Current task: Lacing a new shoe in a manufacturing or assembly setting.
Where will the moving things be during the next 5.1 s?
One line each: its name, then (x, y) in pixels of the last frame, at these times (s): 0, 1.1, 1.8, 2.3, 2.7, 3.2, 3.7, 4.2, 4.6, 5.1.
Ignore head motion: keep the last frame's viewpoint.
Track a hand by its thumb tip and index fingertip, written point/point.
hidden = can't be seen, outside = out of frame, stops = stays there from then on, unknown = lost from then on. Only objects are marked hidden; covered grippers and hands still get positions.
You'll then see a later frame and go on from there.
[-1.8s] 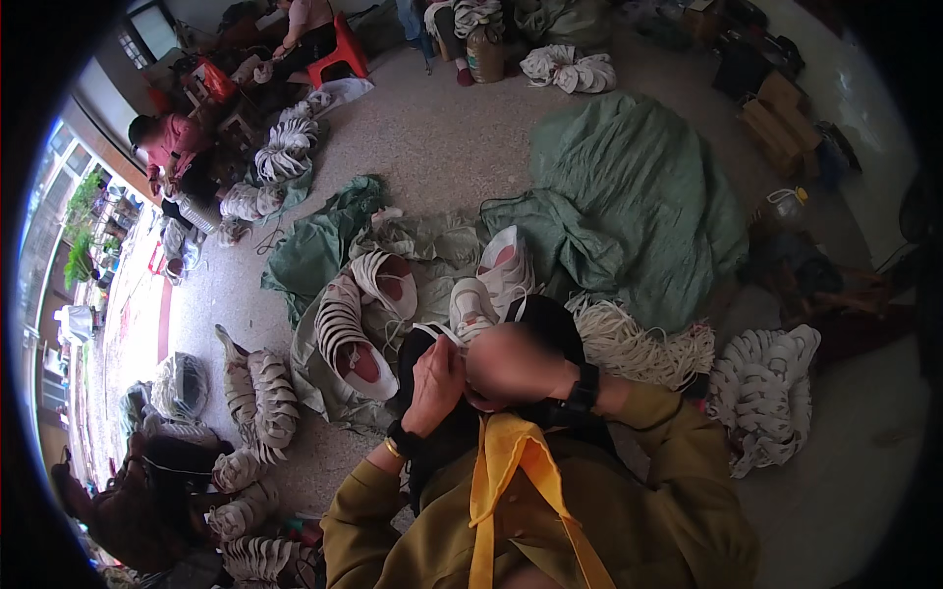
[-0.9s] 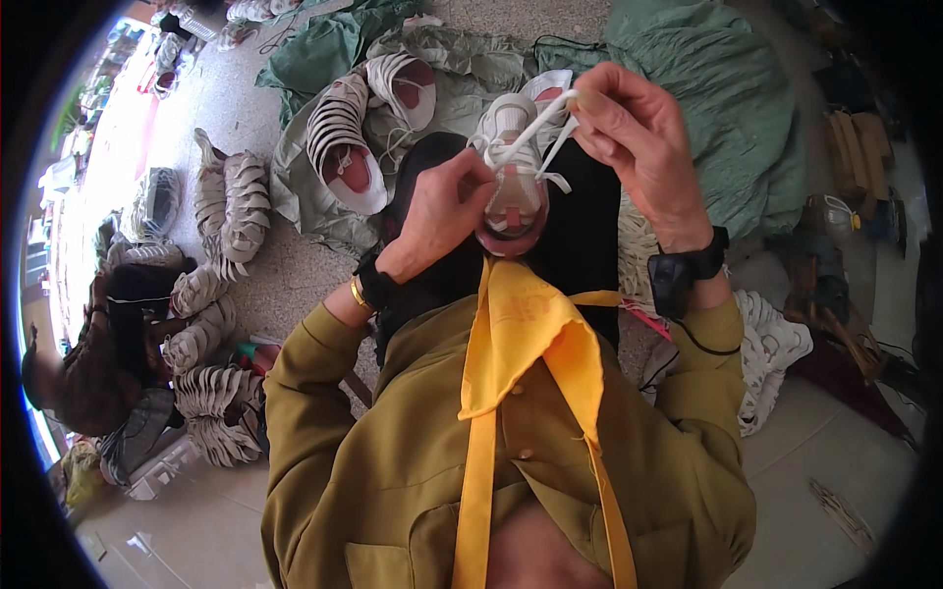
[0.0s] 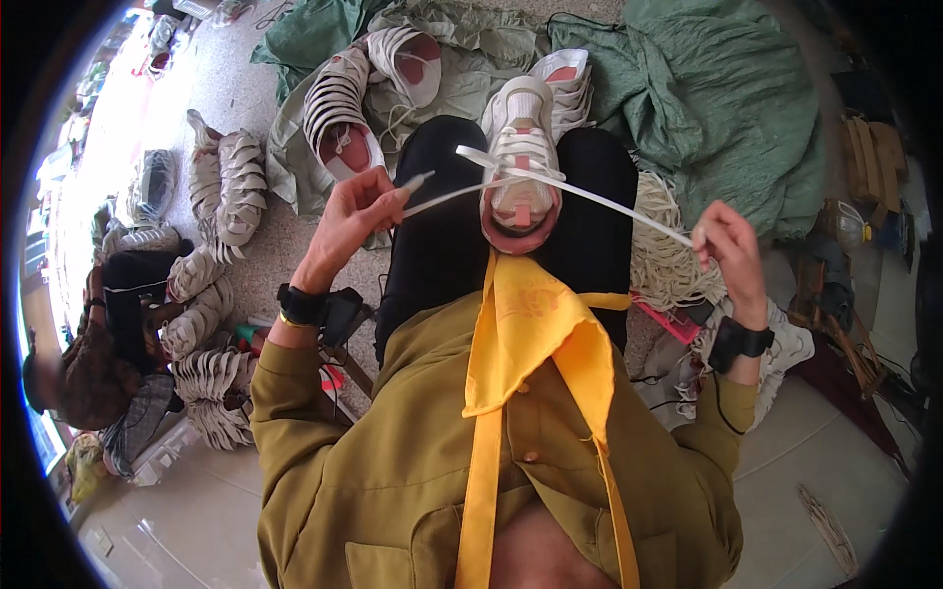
left hand: (401, 195)/(394, 201) (459, 154)/(461, 150) (461, 157)/(463, 154) (462, 159)/(464, 152) (457, 156)/(461, 148) (470, 181)/(450, 167) (452, 171)/(434, 162) (462, 177)/(442, 171) (457, 192)/(445, 184) (454, 184)/(444, 179)
right hand: (704, 218)/(706, 232) (568, 179)/(575, 170) (547, 171)/(545, 163) (559, 155)/(561, 155) (564, 146)/(567, 146) (568, 184)/(569, 185) (603, 192)/(603, 198) (602, 199)/(605, 199) (594, 195)/(597, 192) (629, 197)/(628, 191)

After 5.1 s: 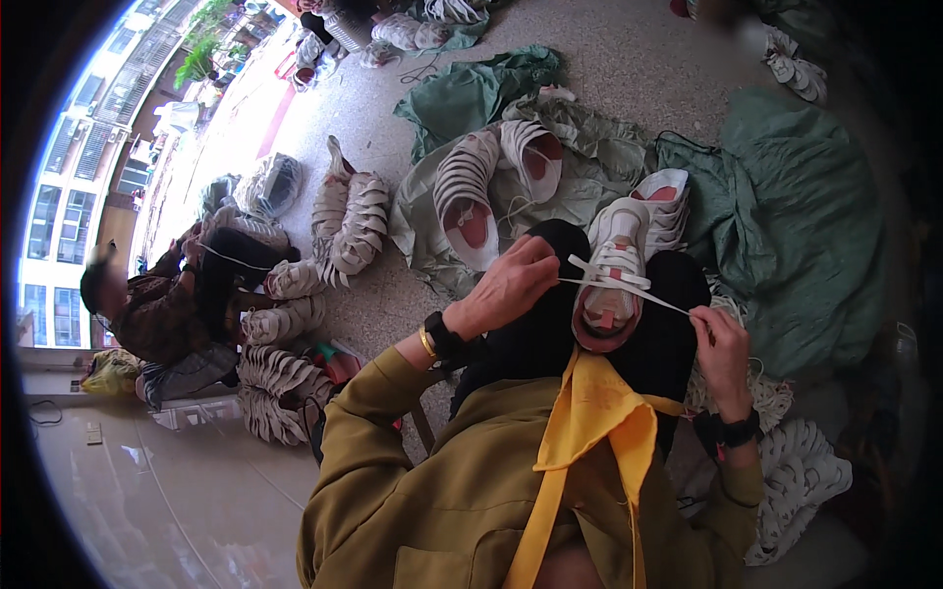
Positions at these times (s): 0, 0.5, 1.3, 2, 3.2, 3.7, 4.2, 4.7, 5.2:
left hand: (557, 281)/(550, 275) (511, 268)/(507, 264) (469, 267)/(463, 260) (464, 268)/(461, 261) (559, 291)/(553, 293) (557, 273)/(551, 271) (562, 273)/(555, 272) (570, 274)/(562, 273) (581, 280)/(572, 280)
right hand: (699, 317)/(699, 312) (742, 331)/(742, 324) (760, 340)/(761, 332) (749, 347)/(751, 341) (668, 317)/(664, 314) (656, 297)/(657, 291) (656, 299)/(660, 296) (647, 297)/(652, 289) (659, 318)/(672, 324)

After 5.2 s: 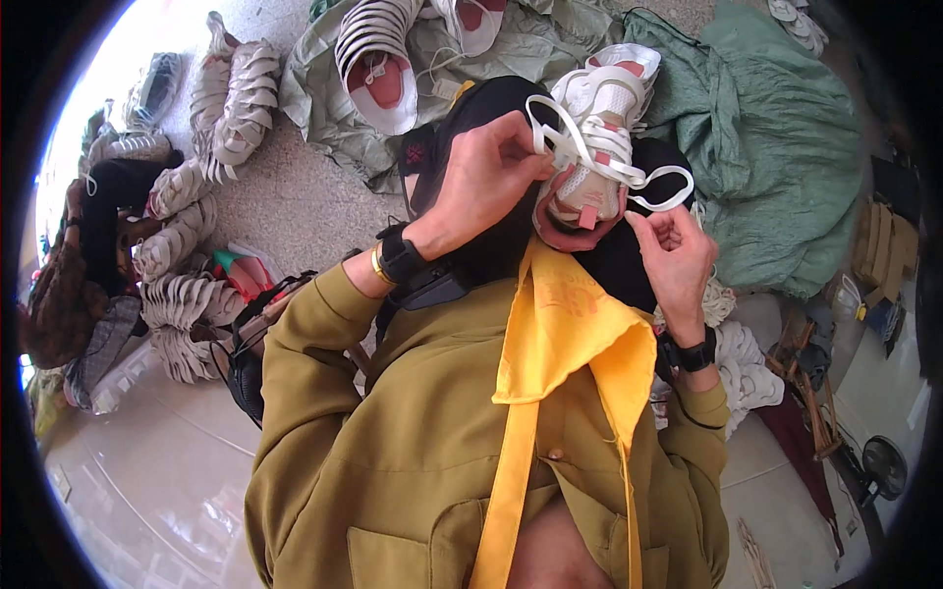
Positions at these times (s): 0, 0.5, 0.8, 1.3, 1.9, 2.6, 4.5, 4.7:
white and pink shoe upper: (589, 162) (588, 161) (593, 160) (587, 165) (585, 147) (589, 137) (593, 157) (595, 159)
right hand: (635, 215)/(650, 224) (642, 216)/(649, 220) (627, 211)/(640, 195) (626, 207)/(630, 197) (599, 196)/(605, 185) (560, 193)/(568, 172) (602, 246)/(609, 246) (601, 244)/(608, 244)

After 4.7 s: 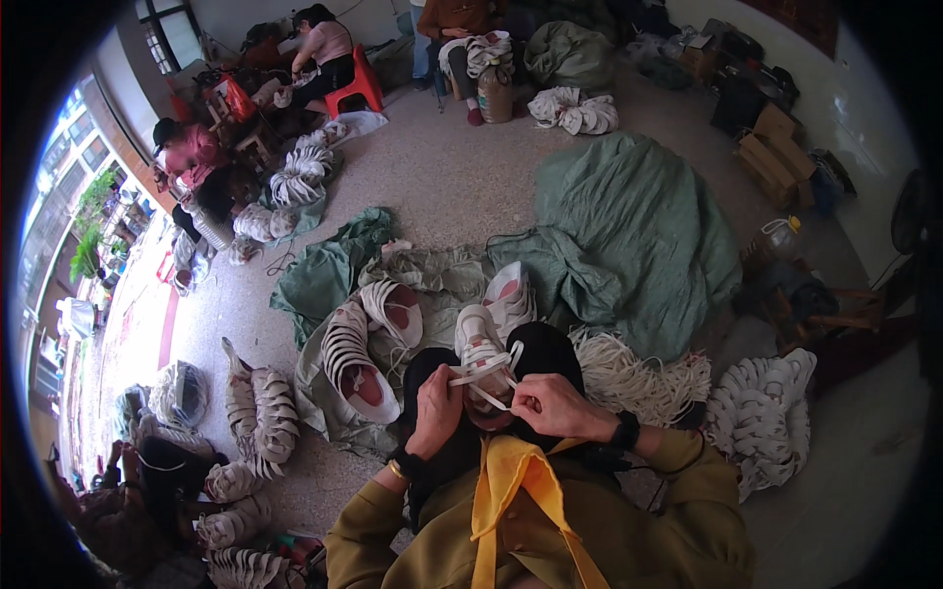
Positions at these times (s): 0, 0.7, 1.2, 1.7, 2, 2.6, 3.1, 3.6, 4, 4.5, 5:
white and pink shoe upper: (485, 368) (483, 371) (481, 371) (484, 371) (484, 371) (483, 372) (482, 367) (427, 363) (425, 353) (430, 341) (482, 372)
white shoelace: (486, 370) (483, 369) (480, 369) (484, 370) (484, 369) (483, 370) (481, 366) (397, 359) (391, 355) (398, 308) (474, 353)
white and pink shoe upper: hidden hidden hidden hidden hidden hidden hidden (487, 374) (484, 372) (547, 290) (572, 275)
left hand: (458, 380)/(455, 378) (451, 377)/(448, 374) (451, 378)/(447, 378) (453, 380)/(446, 379) (451, 381)/(446, 380) (447, 383)/(437, 379) (498, 436)/(492, 412) (425, 408)/(413, 380) (419, 396)/(398, 357) (430, 373)/(417, 352) (499, 415)/(497, 401)
right hand: (516, 410)/(522, 407) (526, 410)/(531, 410) (508, 423)/(504, 415) (530, 349)/(527, 343) (527, 354)/(528, 357) (520, 378)/(524, 361) (510, 369)/(514, 360) (521, 359)/(519, 350) (501, 404)/(491, 383) (609, 279)/(599, 273) (607, 302)/(605, 283)

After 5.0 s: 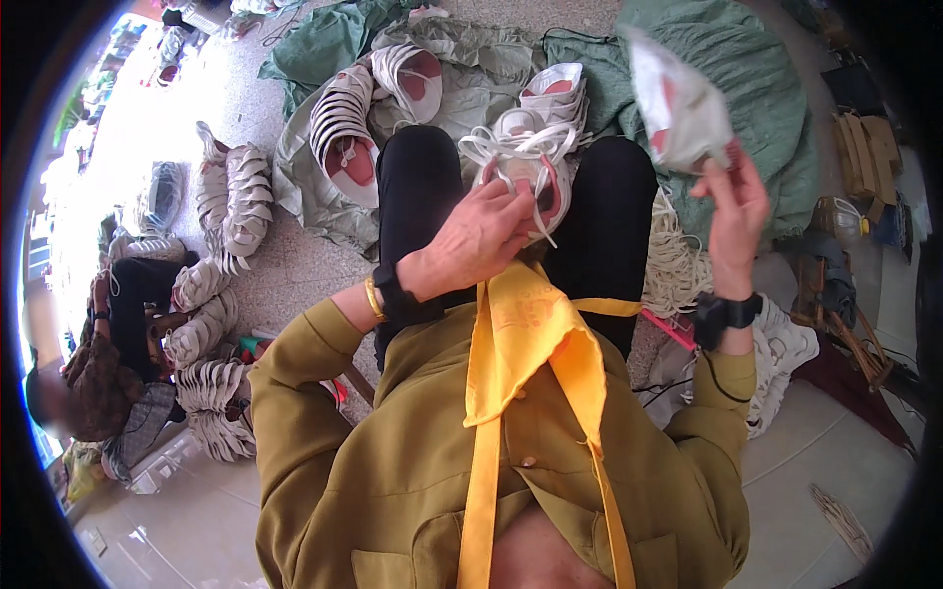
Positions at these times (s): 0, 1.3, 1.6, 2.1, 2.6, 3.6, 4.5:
white and pink shoe upper: (679, 106) (530, 163) (526, 166) (528, 164) (527, 162) hidden (526, 171)
white shoelace: hidden hidden hidden hidden hidden (638, 208) (561, 113)
left hand: (524, 237)/(528, 218) (506, 205)/(489, 185) (504, 206)/(490, 183) (526, 221)/(539, 200) (515, 224)/(525, 211) unknown
right hand: (710, 161)/(713, 139) (532, 261)/(531, 235) (545, 229)/(561, 215) (564, 198)/(573, 190) (556, 209)/(562, 195) (636, 214)/(637, 211) (579, 109)/(574, 115)

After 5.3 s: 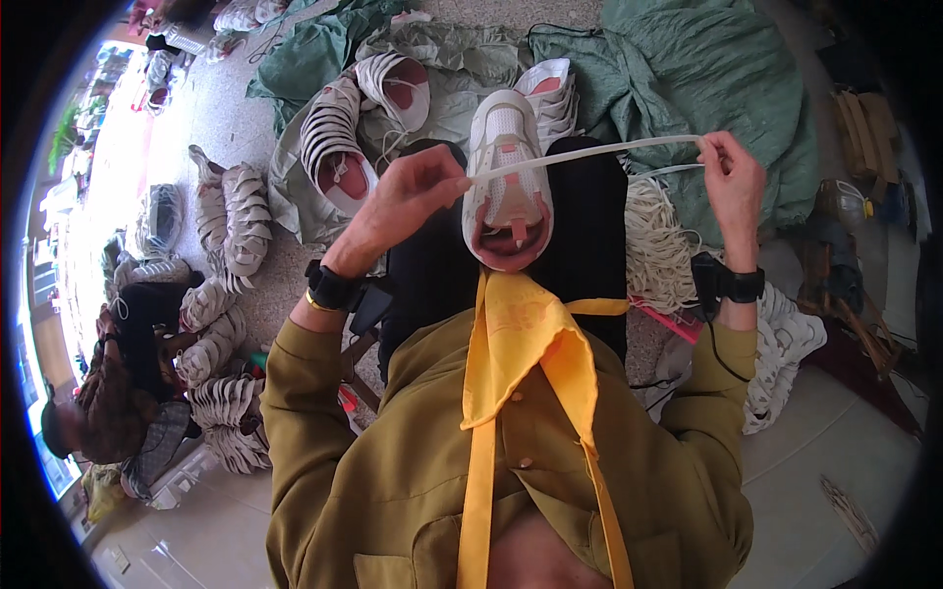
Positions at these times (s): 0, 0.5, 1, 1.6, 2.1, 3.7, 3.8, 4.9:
white shoelace: (589, 152) (521, 180) (528, 152) (519, 157) (519, 154) (516, 148) stops
left hand: (466, 185)/(462, 189) (505, 184)/(500, 186) (506, 160)/(490, 149) (505, 163)/(487, 150) (508, 160)/(487, 153) stops
right hand: (703, 137)/(703, 136) (529, 182)/(522, 173) (539, 152)/(545, 151) (534, 163)/(539, 157) (534, 162)/(541, 157) (538, 157)/(538, 149) (538, 156)/(537, 148) (534, 136)/(530, 133)

